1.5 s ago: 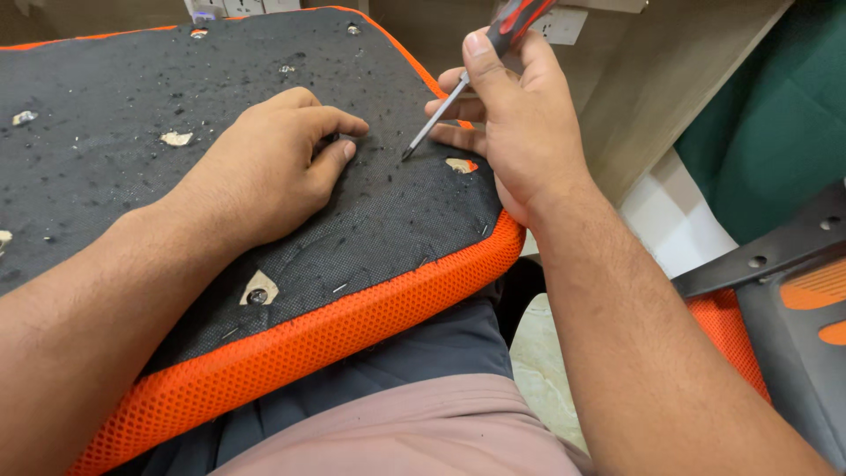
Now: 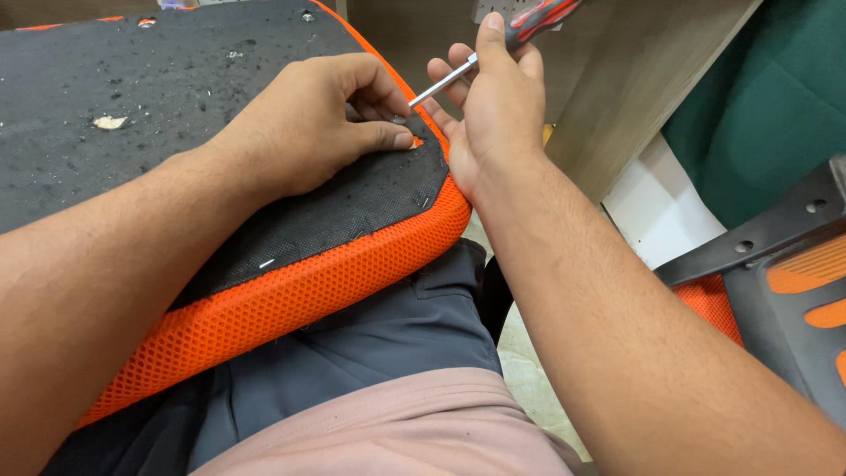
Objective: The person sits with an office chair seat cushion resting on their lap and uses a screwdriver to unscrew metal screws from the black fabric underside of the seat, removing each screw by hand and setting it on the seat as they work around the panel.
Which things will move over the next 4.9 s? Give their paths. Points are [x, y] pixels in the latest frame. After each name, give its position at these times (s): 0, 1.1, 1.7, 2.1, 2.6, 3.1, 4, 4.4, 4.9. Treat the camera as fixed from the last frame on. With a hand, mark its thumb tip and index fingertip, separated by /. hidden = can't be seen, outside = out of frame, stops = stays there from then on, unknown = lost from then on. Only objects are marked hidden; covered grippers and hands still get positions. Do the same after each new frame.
red and black screwdriver: [510, 37] outside outside outside outside outside outside outside outside
orange and black chair seat cushion: [198, 165] [160, 140] stops
left hand: [405, 140]/[395, 119] [406, 143]/[394, 125] [399, 135]/[391, 124] [401, 145]/[393, 130] [402, 135]/[387, 132] [404, 136]/[394, 120] [403, 142]/[393, 132] [398, 144]/[393, 133] [400, 141]/[386, 135]
right hand: [496, 19]/[489, 29] outside outside outside outside [400, 43]/outside [412, 43]/[411, 21] [401, 47]/[413, 27] [389, 50]/[383, 25]

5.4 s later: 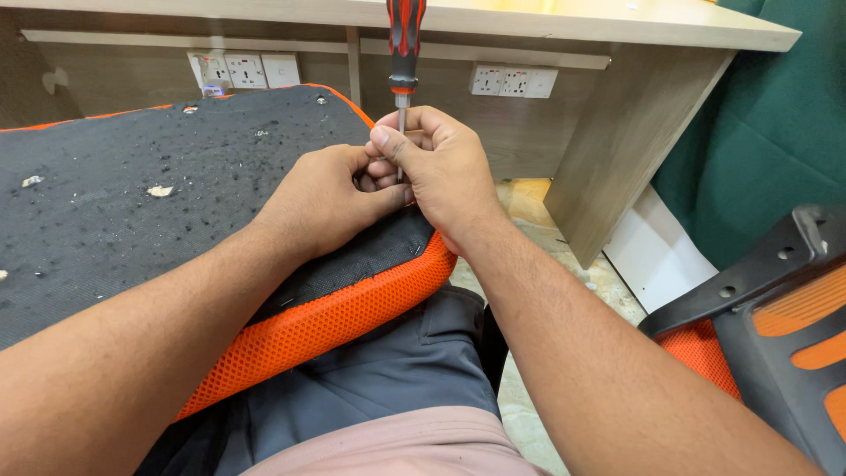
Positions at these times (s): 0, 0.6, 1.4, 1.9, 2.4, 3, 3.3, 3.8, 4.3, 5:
red and black screwdriver: [403, 71] [400, 70] [423, 70] [418, 69] [405, 67] [412, 67] [402, 71] [393, 70] [412, 68] [410, 76]
left hand: [408, 195]/[377, 195] [402, 204]/[385, 189] [384, 204]/[378, 182] [381, 199]/[383, 174] [380, 200]/[383, 178] [380, 198]/[383, 177] [380, 200]/[383, 178] [378, 200]/[381, 181] [377, 203]/[373, 184] [376, 199]/[379, 177]
right hand: [380, 131]/[378, 128] [384, 129]/[392, 129] [399, 126]/[395, 124] [394, 128]/[395, 128] [390, 136]/[393, 131] [387, 135]/[394, 128] [405, 119]/[390, 114] [396, 129]/[379, 118] [400, 130]/[386, 125] [389, 134]/[394, 126]

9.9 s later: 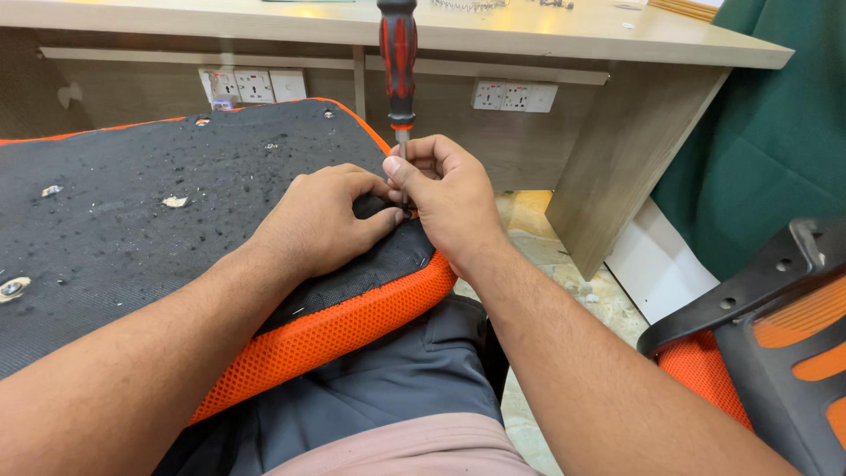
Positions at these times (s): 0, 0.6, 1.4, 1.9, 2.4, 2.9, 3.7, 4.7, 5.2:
red and black screwdriver: [400, 106] [416, 105] [397, 109] [416, 108] [402, 109] [403, 91] [394, 96] [412, 92] [409, 96]
right hand: [394, 161]/[395, 160] [402, 155]/[400, 154] [391, 162]/[394, 163] [400, 162]/[396, 160] [394, 161]/[399, 161] [396, 110]/[386, 96] [396, 103]/[372, 107] [393, 105]/[387, 87] [390, 121]/[378, 75]

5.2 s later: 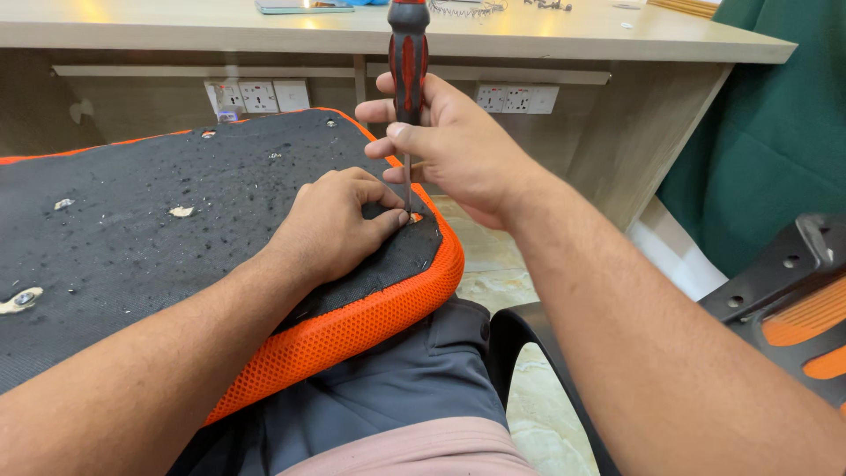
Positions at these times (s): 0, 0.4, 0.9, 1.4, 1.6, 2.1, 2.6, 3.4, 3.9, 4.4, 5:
red and black screwdriver: [408, 106] [406, 114] [409, 110] [410, 110] [410, 108] [416, 108] [415, 121] [429, 116] [459, 110] [231, 163] [266, 157]
orange and black chair seat cushion: [219, 241] [219, 241] [219, 241] [219, 241] [219, 241] [219, 241] [219, 241] [231, 259] [248, 251] [221, 251] [218, 255]
left hand: [401, 223]/[397, 213] [399, 223]/[396, 214] [401, 223]/[395, 216] [399, 222]/[397, 211] [401, 221]/[399, 212] [404, 223]/[399, 209] [402, 225]/[395, 212] [314, 248]/[323, 231] [212, 287]/[226, 264] [266, 284]/[252, 281] [292, 286]/[241, 299]
right hand: [390, 131]/[378, 86] [384, 133]/[387, 111] [401, 135]/[389, 93] [389, 132]/[404, 94] [390, 130]/[403, 92] [388, 130]/[397, 116] [401, 161]/[398, 130] [414, 169]/[418, 160] [433, 148]/[436, 135] [242, 211]/[229, 203] [259, 203]/[245, 202]

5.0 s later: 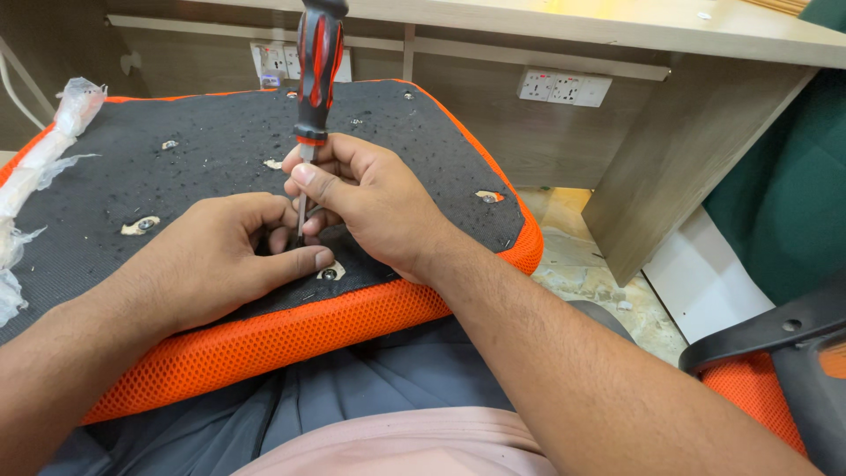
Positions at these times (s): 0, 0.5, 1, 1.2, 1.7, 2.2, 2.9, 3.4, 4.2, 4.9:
red and black screwdriver: [312, 122] [299, 141] [300, 140] [306, 146] [300, 145] [302, 132] [308, 127] [313, 121] [459, 116] [459, 155]
orange and black chair seat cushion: [258, 222] [256, 224] [256, 224] [256, 224] [256, 224] [256, 224] [256, 224] [259, 222] [282, 236] [288, 233]
left hand: [329, 260]/[277, 269] [335, 277]/[311, 276] [344, 277]/[328, 272] [356, 282]/[323, 277] [344, 280]/[312, 285] [346, 273]/[316, 273] [342, 272]/[329, 268] [325, 274]/[322, 266] [349, 188]/[353, 182] [385, 204]/[368, 198]
right hand: [302, 171]/[288, 169] [309, 198]/[286, 202] [310, 170]/[268, 178] [333, 144]/[280, 156] [318, 162]/[283, 168] [300, 163]/[274, 140] [303, 153]/[280, 133] [305, 140]/[290, 122] [441, 112]/[442, 117] [443, 147]/[441, 154]

